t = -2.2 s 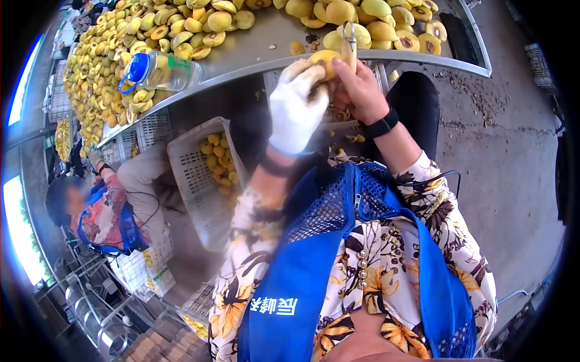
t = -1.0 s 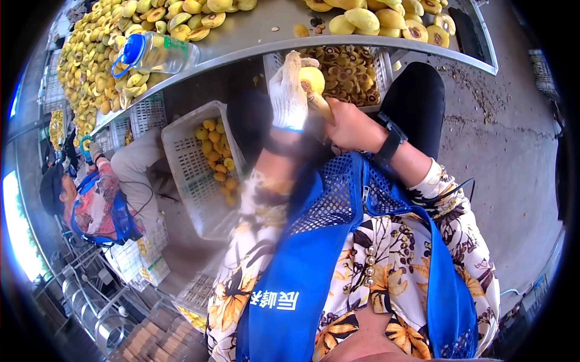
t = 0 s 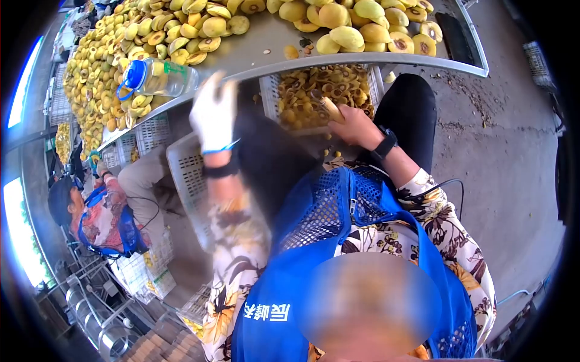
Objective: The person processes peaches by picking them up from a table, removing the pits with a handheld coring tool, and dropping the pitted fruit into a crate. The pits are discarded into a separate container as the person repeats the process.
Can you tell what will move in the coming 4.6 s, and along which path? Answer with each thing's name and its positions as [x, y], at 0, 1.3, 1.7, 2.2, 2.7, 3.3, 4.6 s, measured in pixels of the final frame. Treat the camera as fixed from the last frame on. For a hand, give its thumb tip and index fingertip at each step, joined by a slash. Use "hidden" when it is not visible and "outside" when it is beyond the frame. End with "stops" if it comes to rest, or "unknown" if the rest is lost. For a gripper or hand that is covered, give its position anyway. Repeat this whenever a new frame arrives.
wooden-handled coring tool: [332, 110] [319, 101] [315, 107] [312, 120] [310, 123] [332, 107] [308, 117]
yellow peach half: [347, 37] [295, 90] [301, 92] [300, 99] [312, 101] hidden hidden
yellow peach half: [327, 44] [327, 44] [327, 44] [327, 44] [327, 44] [327, 44] [301, 94]
left hand: [234, 82]/[223, 78] [267, 78]/[292, 73] [280, 77]/[299, 77] [284, 82]/[295, 86] [298, 77]/[309, 83] [298, 40]/[280, 33] [286, 75]/[302, 81]
right hand: [330, 123]/[340, 120] [318, 116]/[327, 104] [321, 125]/[329, 119] [306, 136]/[306, 131] [308, 147]/[304, 141] [325, 123]/[327, 121] [312, 142]/[306, 139]

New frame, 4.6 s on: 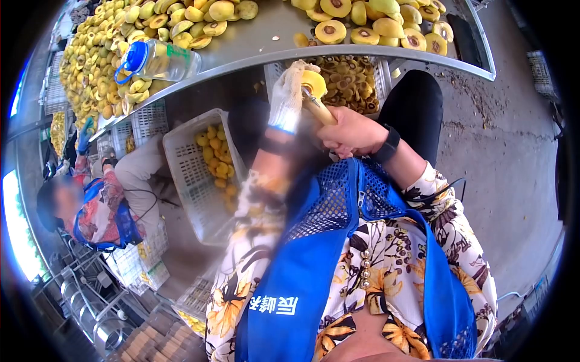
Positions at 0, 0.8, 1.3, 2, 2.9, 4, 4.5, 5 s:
wooden-handled coring tool: [318, 110] [344, 100] [355, 71] [332, 103] [310, 121] [388, 87] [382, 66] [328, 91]
yellow peach half: [331, 32] [334, 28] [336, 73] [318, 89] [301, 102] hidden hidden hidden
yellow peach half: [364, 36] [364, 36] [364, 36] [364, 36] [364, 36] [371, 39] [360, 62] [305, 87]
left hand: [297, 64]/[313, 71] [343, 38]/[324, 25] [335, 90]/[331, 46] [297, 78]/[307, 73] [289, 78]/[299, 83] [375, 46]/[358, 32] [356, 76]/[361, 35] [288, 71]/[301, 70]
right hand: [321, 135]/[315, 132] [342, 114]/[348, 107] [345, 76]/[341, 78] [331, 121]/[342, 114] [314, 142]/[311, 138] [372, 96]/[373, 96] [369, 71]/[369, 67] [321, 108]/[332, 94]

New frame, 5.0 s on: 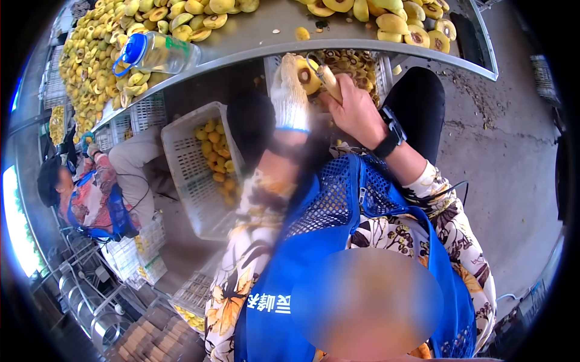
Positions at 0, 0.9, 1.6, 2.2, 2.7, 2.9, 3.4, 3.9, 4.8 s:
wooden-handled coring tool: [330, 81] [315, 109] [335, 103] [357, 87] [353, 60] [337, 69] [349, 82] [329, 93] [321, 110]
yellow peach half: hidden hidden hidden outside [329, 72] [314, 84] [308, 84] [314, 79] [317, 85]
left hand: [289, 60]/[302, 59] [290, 64]/[302, 65] [187, 86]/[184, 92] [339, 2]/outside [311, 65]/[301, 46] [301, 69]/[316, 68] [291, 68]/[308, 64] [299, 68]/[305, 59] [307, 63]/[315, 70]
right hand: [323, 98]/[334, 85] [318, 126]/[315, 119] [332, 120]/[337, 119] [349, 101]/[352, 99] [338, 65]/[332, 66] [323, 79]/[328, 76] [348, 93]/[358, 88] [331, 110]/[339, 102] [319, 132]/[319, 129]

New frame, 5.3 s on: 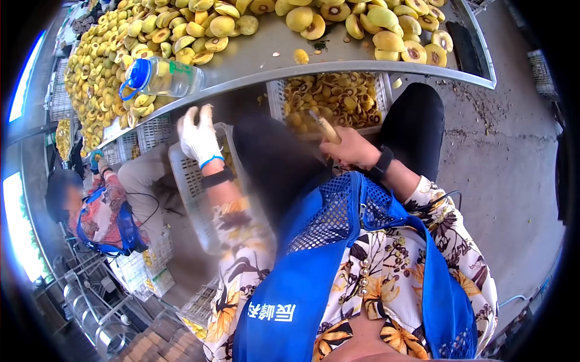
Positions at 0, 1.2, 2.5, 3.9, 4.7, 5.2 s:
wooden-handled coring tool: [328, 130] [317, 109] [324, 113] [316, 115] [316, 125] [317, 124]
yellow peach half: [300, 18] [301, 93] [307, 98] [299, 104] [306, 104] [314, 103]
left hand: [203, 104]/[196, 104] [273, 76]/[298, 75] [301, 87]/[309, 85] [261, 84]/[304, 86] [288, 79]/[306, 85] [304, 82]/[312, 86]
right hand: [321, 147]/[327, 147] [321, 126]/[328, 117] [331, 131]/[334, 120] [314, 129]/[323, 117] [308, 141]/[313, 141] [315, 149]/[315, 143]

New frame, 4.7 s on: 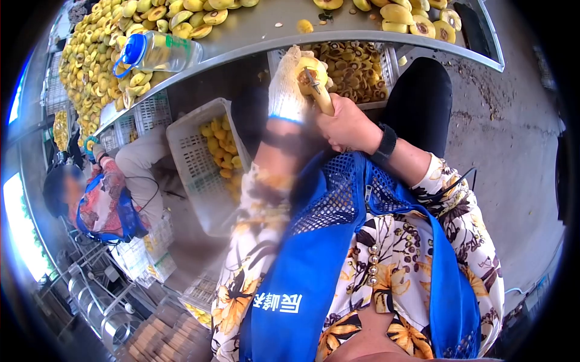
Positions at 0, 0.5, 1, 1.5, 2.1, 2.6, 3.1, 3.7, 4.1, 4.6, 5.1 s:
wooden-handled coring tool: [323, 99] [324, 97] [335, 98] [378, 77] [387, 48] [368, 34] [342, 61] [334, 89] [326, 103] [336, 94] [333, 63]
yellow peach half: [312, 75] [321, 75] [217, 105] hidden hidden hidden hidden hidden hidden hidden hidden
yellow peach half: [328, 3] [328, 3] [328, 3] hidden hidden [347, 52] [305, 61] [323, 68] [320, 74] [208, 120] [288, 85]
left hand: [293, 49]/[311, 56] [309, 53]/[318, 57] [213, 91]/[203, 95] [328, 3]/outside [334, 15]/[324, 3] [354, 71]/[345, 23] [295, 52]/[311, 51] [308, 59]/[317, 52] [301, 56]/[317, 59] [190, 103]/[202, 105] [262, 55]/[291, 61]
right hand: [315, 116]/[319, 115] [322, 124]/[321, 118] [335, 115]/[338, 115] [365, 86]/[367, 87] [367, 55]/[372, 46] [357, 41]/[352, 46] [342, 73]/[349, 56] [339, 109]/[348, 101] [318, 116]/[324, 108] [344, 98]/[341, 86] [320, 81]/[322, 67]

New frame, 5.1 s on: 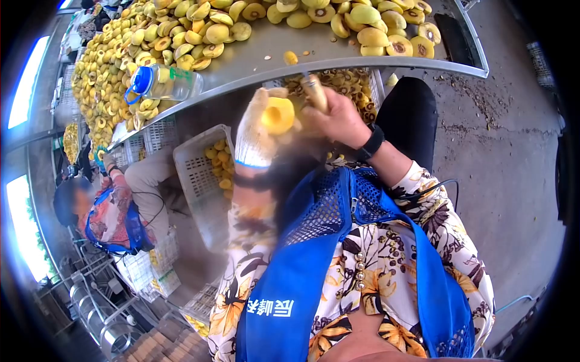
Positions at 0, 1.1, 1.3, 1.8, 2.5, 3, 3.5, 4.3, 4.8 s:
wooden-handled coring tool: [315, 93] [330, 107] [320, 122] hidden hidden [329, 121] [334, 71] [309, 97] [309, 103]
yellow peach half: hidden hidden hidden hidden hidden hidden [277, 74] [289, 87] [296, 91]
left hand: [253, 91]/[279, 94] [386, 47]/[383, 30] [321, 47]/[318, 29] outside outside [342, 16]/[334, 5] [251, 52]/[275, 54] [268, 78]/[280, 68] [283, 75]/[297, 76]
right hand: [305, 110]/[307, 97] [337, 118]/[343, 114] [330, 133]/[335, 129] [329, 133]/[330, 131] [335, 131]/[335, 125] [340, 134]/[343, 128] [320, 85]/[330, 66] [310, 112]/[320, 102] [317, 120]/[323, 111]

